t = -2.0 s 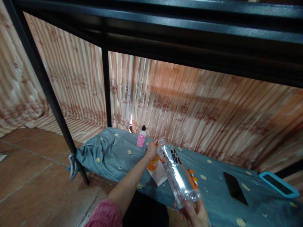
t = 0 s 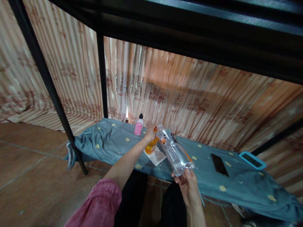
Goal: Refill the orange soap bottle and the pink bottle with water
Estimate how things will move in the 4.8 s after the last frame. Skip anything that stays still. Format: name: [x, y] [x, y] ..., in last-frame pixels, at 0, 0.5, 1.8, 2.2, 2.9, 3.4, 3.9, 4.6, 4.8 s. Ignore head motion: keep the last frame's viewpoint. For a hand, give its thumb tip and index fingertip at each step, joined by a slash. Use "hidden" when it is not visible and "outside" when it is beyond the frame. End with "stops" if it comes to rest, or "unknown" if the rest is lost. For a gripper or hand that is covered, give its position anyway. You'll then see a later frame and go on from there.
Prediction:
large clear water bottle with orange handle: [174, 153] [173, 153] [171, 151] [172, 150] [172, 150] [173, 153] [173, 153] [175, 154] [167, 152]
left hand: [160, 130]/[160, 129] [160, 130]/[160, 128] [158, 130]/[159, 129] [158, 129]/[159, 129] [158, 131]/[159, 130] [159, 131]/[159, 131] [159, 131]/[158, 127] [155, 131]/[153, 126] [146, 136]/[146, 132]
right hand: [185, 167]/[182, 166] [183, 171]/[180, 168] [179, 168]/[179, 167] [181, 166]/[180, 166] [181, 167]/[179, 166] [181, 169]/[180, 167] [185, 169]/[180, 165] [193, 171]/[179, 166] [185, 169]/[171, 165]

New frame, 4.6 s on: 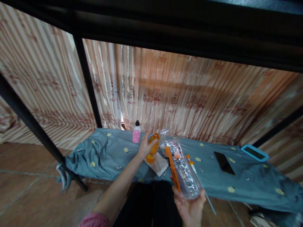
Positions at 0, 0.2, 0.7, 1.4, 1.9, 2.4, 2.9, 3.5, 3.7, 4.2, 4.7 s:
large clear water bottle with orange handle: [180, 168] [172, 167] [141, 170] [128, 152] stops
orange soap pump with white tube: [196, 175] [196, 175] [196, 175] [196, 175] [196, 175] [196, 175] [195, 170] [192, 167] [194, 167] [202, 167] [185, 136]
left hand: [155, 140]/[152, 133] [146, 149]/[145, 142] [141, 170]/[137, 167] [135, 154]/[126, 150] [133, 153]/[125, 146] unknown
right hand: [203, 188]/[186, 179] [194, 186]/[178, 179] [163, 181]/[146, 181] [152, 178]/[145, 179] [154, 177]/[147, 178] [152, 179]/[149, 178] [189, 169]/[196, 164] [186, 163]/[189, 161] [188, 164]/[190, 162] [194, 154]/[194, 157] [192, 131]/[191, 132]

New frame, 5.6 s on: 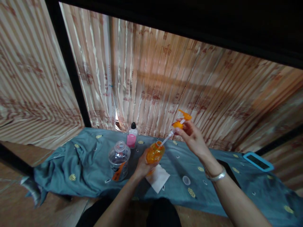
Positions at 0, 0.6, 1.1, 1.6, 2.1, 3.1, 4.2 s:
orange soap pump with white tube: [172, 132] [161, 139] stops
right hand: [176, 129]/[177, 122] [158, 146]/[158, 139] [157, 147]/[156, 140] [155, 147]/[160, 141] [156, 149]/[160, 142] [156, 151]/[157, 141] [155, 148]/[158, 144]

